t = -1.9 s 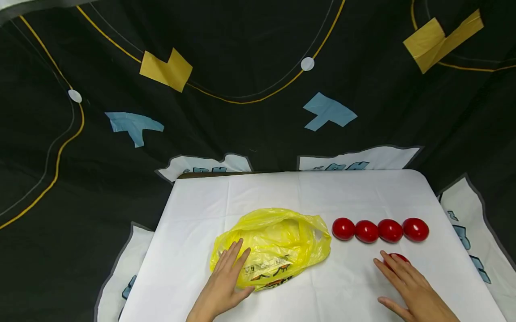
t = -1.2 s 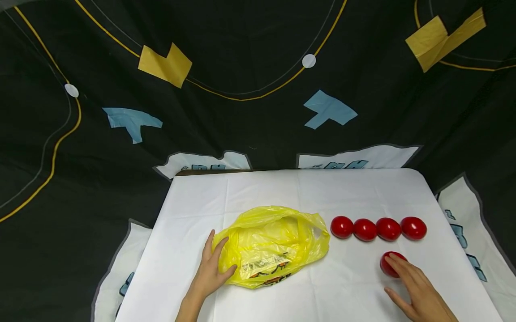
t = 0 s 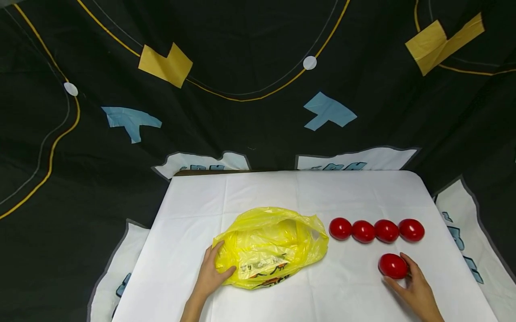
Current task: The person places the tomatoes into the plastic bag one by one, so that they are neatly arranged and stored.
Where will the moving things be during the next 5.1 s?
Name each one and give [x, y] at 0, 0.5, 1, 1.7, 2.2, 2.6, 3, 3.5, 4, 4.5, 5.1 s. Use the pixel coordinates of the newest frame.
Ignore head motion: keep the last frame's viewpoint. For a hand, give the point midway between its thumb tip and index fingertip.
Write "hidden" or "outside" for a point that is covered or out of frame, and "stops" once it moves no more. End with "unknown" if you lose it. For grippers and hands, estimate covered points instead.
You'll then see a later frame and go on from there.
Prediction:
red tomato: [393, 266] [393, 266] [393, 266] [392, 266] [383, 266] [374, 267] [364, 264] [349, 257] [333, 253] [314, 253] [297, 251]
right hand: [384, 263] [386, 261] [387, 261] [385, 261] [375, 261] [365, 262] [353, 257] [339, 252] [323, 251] [305, 251] [288, 250]

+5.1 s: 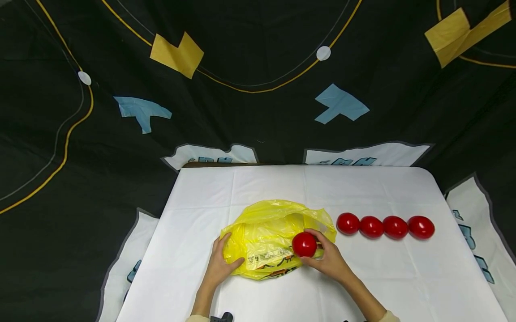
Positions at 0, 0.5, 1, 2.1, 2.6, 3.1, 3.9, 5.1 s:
red tomato: [305, 244] [291, 246] [280, 246] [260, 252] [256, 255] stops
right hand: [296, 243] [282, 244] [271, 245] [252, 250] [249, 254] [250, 253] [257, 249] [283, 237]

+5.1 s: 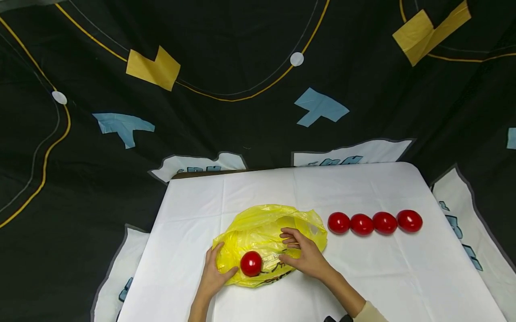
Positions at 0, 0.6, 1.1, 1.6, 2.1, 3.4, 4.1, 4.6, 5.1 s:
right hand: [273, 242] [316, 231] [355, 229] [390, 225] [409, 223] [406, 221] [406, 224] [408, 228] [405, 229]

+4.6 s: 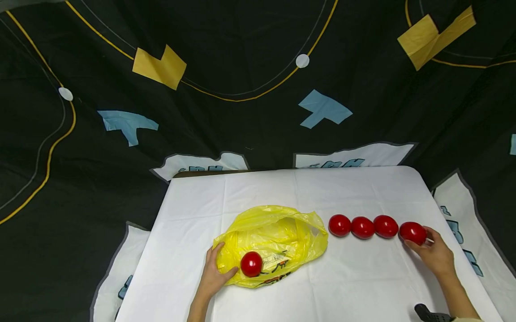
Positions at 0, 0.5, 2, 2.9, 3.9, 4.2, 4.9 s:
red tomato: [413, 233] [410, 234] [348, 230] [313, 239] [278, 253] [275, 257] [274, 259]
right hand: [409, 232] [406, 232] [341, 230] [307, 240] [273, 251] [269, 255] [268, 257]

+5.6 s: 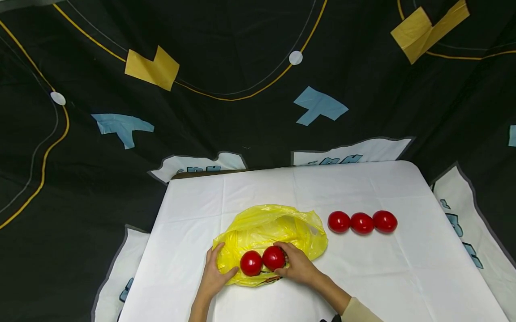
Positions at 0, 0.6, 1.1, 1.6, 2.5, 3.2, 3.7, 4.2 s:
right hand: [268, 256] [272, 254] [275, 252] [279, 251] [337, 238] [381, 225] [382, 222] [380, 221]

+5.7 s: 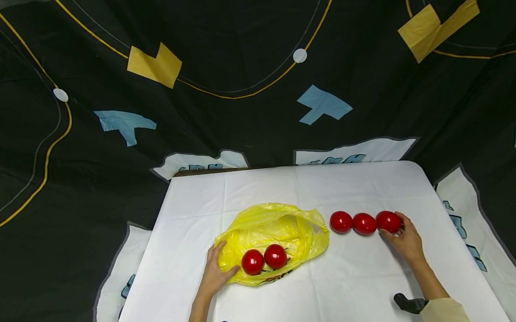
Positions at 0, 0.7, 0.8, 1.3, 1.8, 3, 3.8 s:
red tomato: [389, 222] [390, 225] [391, 225] [399, 230] [392, 231] [348, 235] [314, 240]
right hand: [382, 221] [385, 224] [386, 225] [394, 230] [386, 230] [340, 236] [308, 240]

